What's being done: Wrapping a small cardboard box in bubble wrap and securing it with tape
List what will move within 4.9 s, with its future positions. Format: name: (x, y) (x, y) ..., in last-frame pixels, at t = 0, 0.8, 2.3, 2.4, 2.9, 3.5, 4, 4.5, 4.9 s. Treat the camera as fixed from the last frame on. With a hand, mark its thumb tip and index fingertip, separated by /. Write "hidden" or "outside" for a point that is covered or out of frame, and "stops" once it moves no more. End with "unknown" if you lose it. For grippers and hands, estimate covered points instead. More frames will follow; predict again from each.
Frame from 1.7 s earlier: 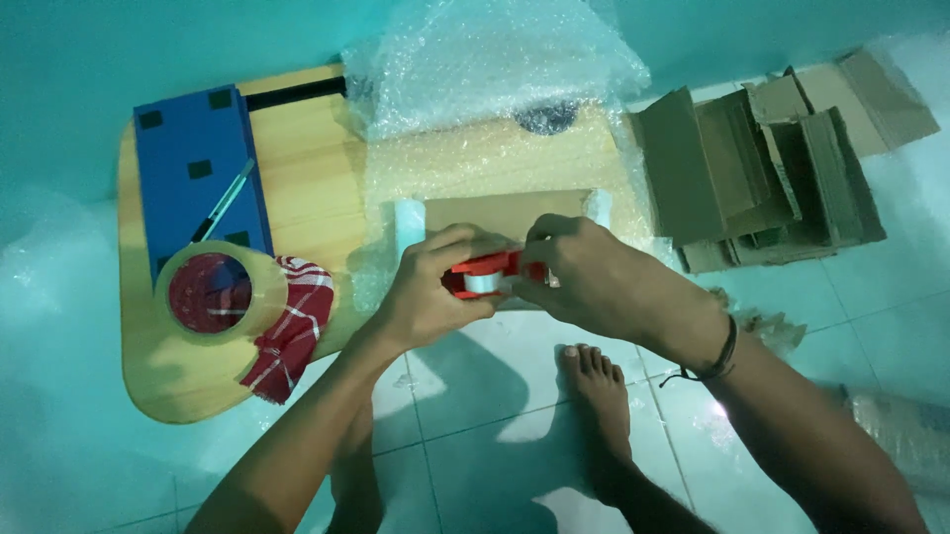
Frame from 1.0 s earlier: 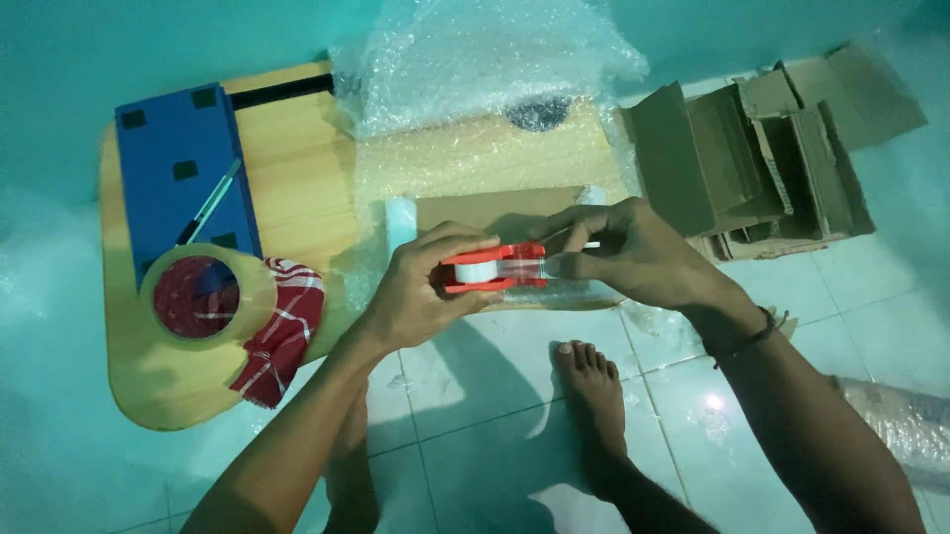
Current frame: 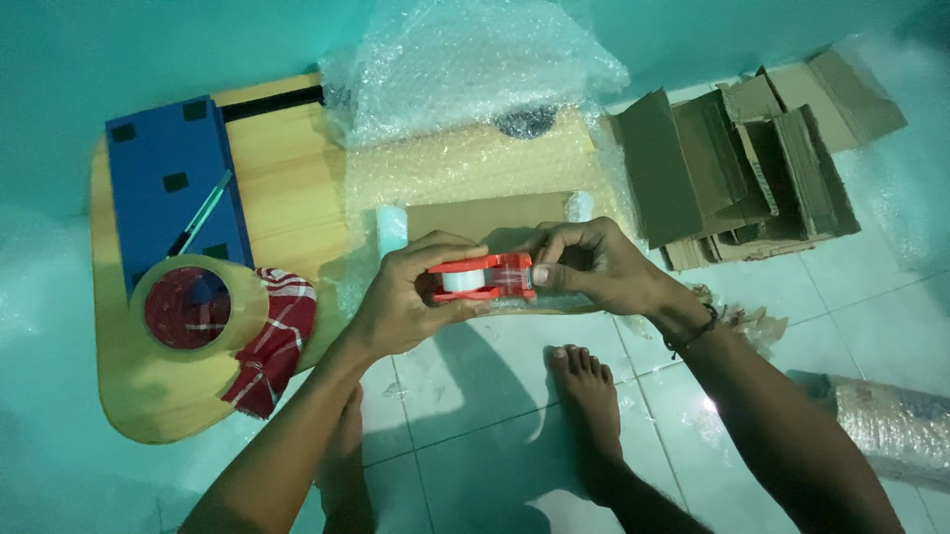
red tape dispenser: (481, 277) (307, 164) (290, 199) stops
piece of clear tape: (540, 274) (549, 247) (425, 263) (428, 262) (441, 260) (439, 255) (434, 254) (434, 254) hidden
left hand: (485, 309)/(488, 252) (330, 186)/(297, 156) (411, 254)/(408, 254) (417, 257)/(415, 262) (422, 251)/(411, 262) (420, 241)/(413, 249) (419, 229)/(417, 234) (419, 229)/(408, 230) (354, 179)/(315, 187)
right hand: (534, 279)/(537, 285) (557, 248)/(548, 257) (470, 290)/(479, 249) (461, 277)/(478, 250) (464, 274)/(488, 258) (467, 280)/(484, 260) (468, 284)/(483, 255) (469, 276)/(479, 247) (528, 196)/(516, 189)

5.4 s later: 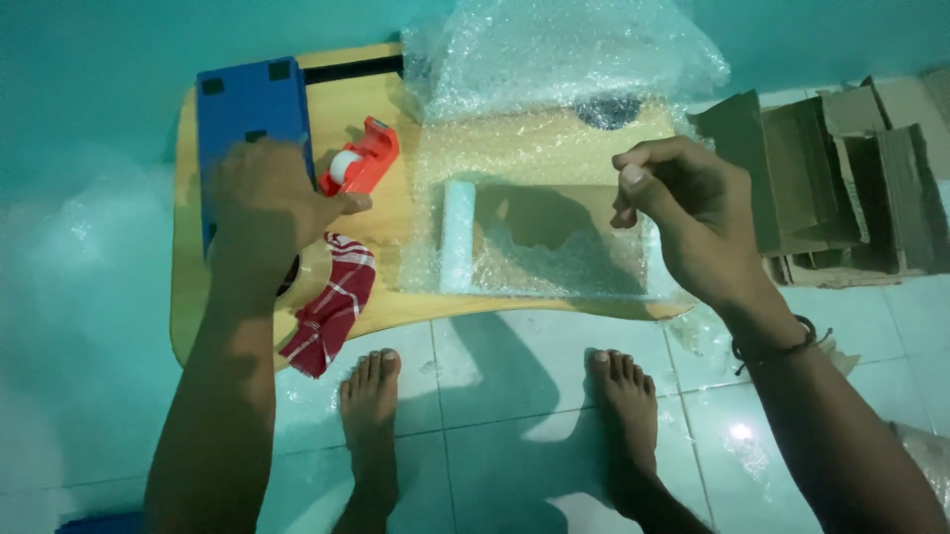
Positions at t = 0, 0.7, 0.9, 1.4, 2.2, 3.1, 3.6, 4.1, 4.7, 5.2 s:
red tape dispenser: (361, 162) (458, 201) (478, 212) (481, 220) (492, 229) (420, 177) (359, 163) (367, 173) stops
piece of clear tape: hidden hidden hidden hidden (564, 258) (648, 240) (629, 239) (576, 243) (608, 242) (603, 248)
left hand: (364, 202)/(291, 197) (415, 233)/(416, 178) (439, 239)/(448, 192) (434, 250)/(445, 180) (435, 255)/(429, 191) (382, 216)/(360, 161) (336, 193)/(310, 147) (535, 229)/(545, 196) (588, 218)/(587, 242) (584, 245)/(580, 245)
right hand: (628, 183)/(619, 167) (536, 243)/(543, 181) (510, 259)/(520, 219) (540, 256)/(549, 259) (566, 272)/(574, 271) (663, 250)/(638, 247) (631, 262)/(619, 237) (606, 269)/(582, 250) (616, 267)/(595, 243) (600, 261)/(602, 213)

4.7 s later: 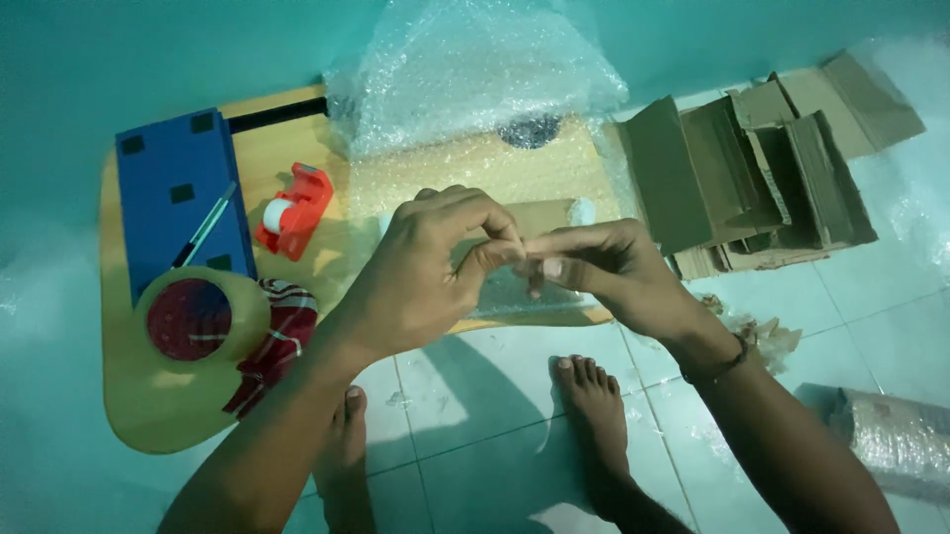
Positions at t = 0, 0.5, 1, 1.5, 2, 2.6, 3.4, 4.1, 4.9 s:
left hand: (504, 235)/(506, 258) (513, 259)/(511, 258) (503, 250)/(507, 253) (503, 250)/(509, 247) (503, 250)/(507, 209) (504, 240)/(502, 201) (511, 221)/(508, 195) (517, 210)/(516, 198) (312, 234)/(275, 225)
right hand: (546, 276)/(525, 255) (539, 270)/(535, 224) (537, 268)/(536, 229) (533, 266)/(535, 231) (536, 265)/(536, 230) (538, 271)/(533, 233) (537, 269)/(541, 220) (543, 266)/(554, 181) (528, 212)/(522, 196)

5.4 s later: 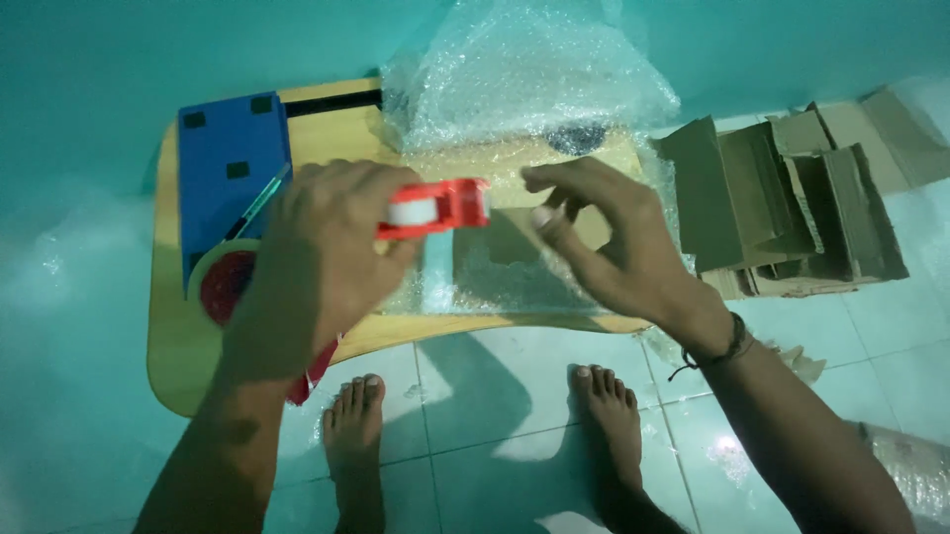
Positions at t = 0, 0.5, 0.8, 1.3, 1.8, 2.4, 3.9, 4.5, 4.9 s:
red tape dispenser: (429, 209) (474, 235) (477, 234) (471, 243) (484, 257) (434, 228) (346, 208) stops
piece of clear tape: hidden hidden hidden hidden (555, 277) (616, 255) (607, 242) (630, 256) (603, 266)
left hand: (403, 229)/(408, 181) (442, 251)/(465, 207) (437, 250)/(465, 204) (437, 265)/(460, 201) (448, 280)/(476, 215) (420, 270)/(421, 202) (600, 239)/(593, 231) (616, 249)/(611, 247) (593, 257)/(594, 254)
right hand: (539, 223)/(527, 181) (502, 262)/(509, 243) (521, 263)/(530, 272) (552, 273)/(573, 278) (553, 284)/(581, 289) (634, 265)/(641, 274) (651, 268)/(597, 253) (608, 287)/(611, 240) (612, 278)/(609, 233)

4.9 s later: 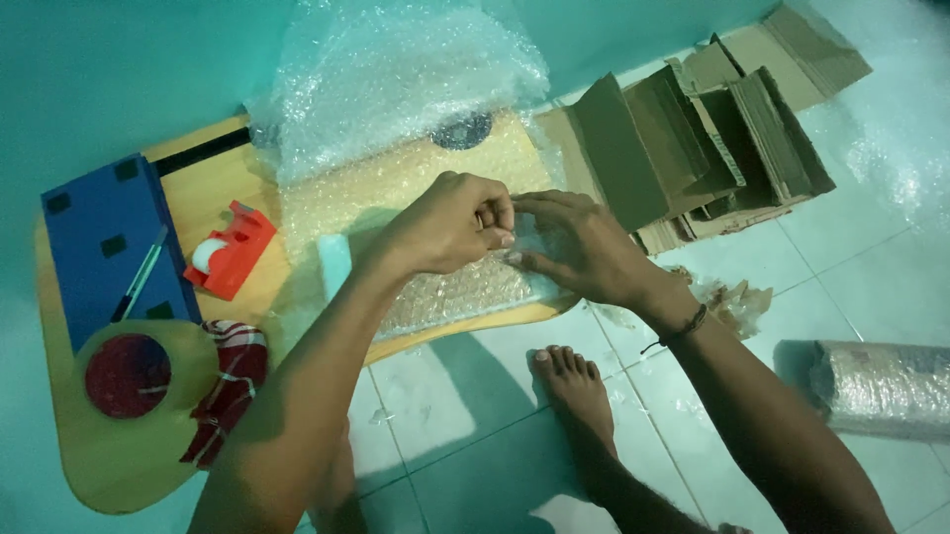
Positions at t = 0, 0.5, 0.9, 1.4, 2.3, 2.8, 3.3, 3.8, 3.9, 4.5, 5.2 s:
left hand: (500, 237)/(499, 235) (495, 240)/(495, 242) (490, 223)/(498, 235) (479, 211)/(493, 194) (444, 199)/(428, 192) (358, 326)/(356, 313) (326, 332)/(326, 329) (353, 366)/(334, 340) (353, 367)/(337, 339) (340, 344)/(331, 346) (376, 368)/(372, 324)
right hand: (519, 256)/(510, 209) (515, 255)/(506, 202) (522, 259)/(514, 181) (530, 258)/(521, 170) (515, 267)/(490, 213) (515, 311)/(505, 249) (550, 305)/(537, 236) (569, 299)/(563, 269) (570, 292)/(562, 264) (571, 275)/(566, 267) (548, 320)/(532, 286)

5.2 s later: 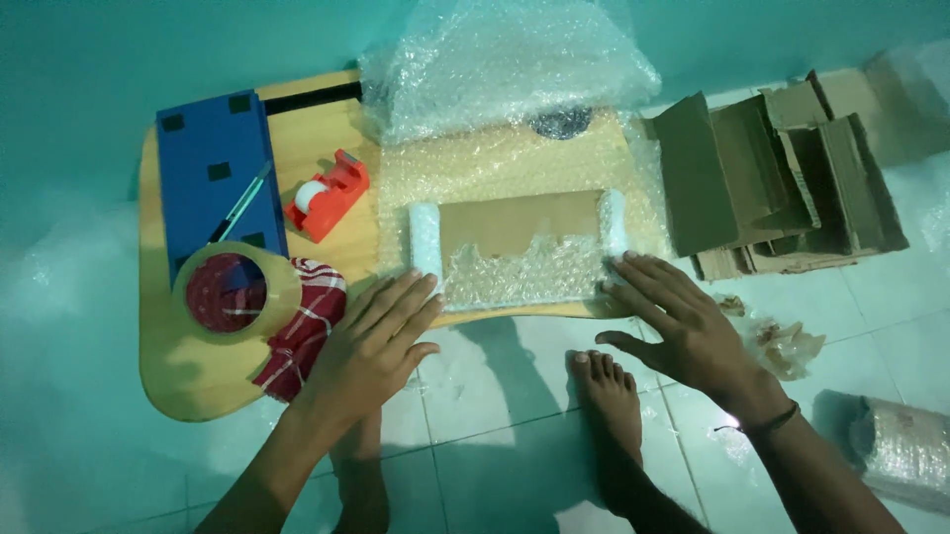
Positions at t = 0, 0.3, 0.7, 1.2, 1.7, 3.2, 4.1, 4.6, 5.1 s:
flat cardboard box with foam ends: (520, 251) (519, 250) (522, 268) (528, 292) (535, 245) (534, 275) (532, 248) (538, 274) (536, 280)
bubble wrap sheet: (514, 165) (514, 163) (518, 175) (520, 185) (526, 150) (534, 179) (536, 162) (546, 181) (545, 174)
left hand: (442, 338)/(448, 295) (433, 328)/(442, 298) (441, 329)/(441, 307) (423, 349)/(429, 321) (406, 255)/(416, 213) (415, 249)/(397, 232) (442, 172)/(405, 130) (455, 210)/(429, 156) (457, 205)/(423, 196)
right hand: (609, 325)/(605, 287) (624, 318)/(610, 288) (640, 319)/(616, 314) (665, 357)/(642, 319) (696, 272)/(662, 236) (640, 239)/(632, 225) (636, 187)/(652, 158) (604, 230)/(640, 134) (625, 234)/(636, 157)

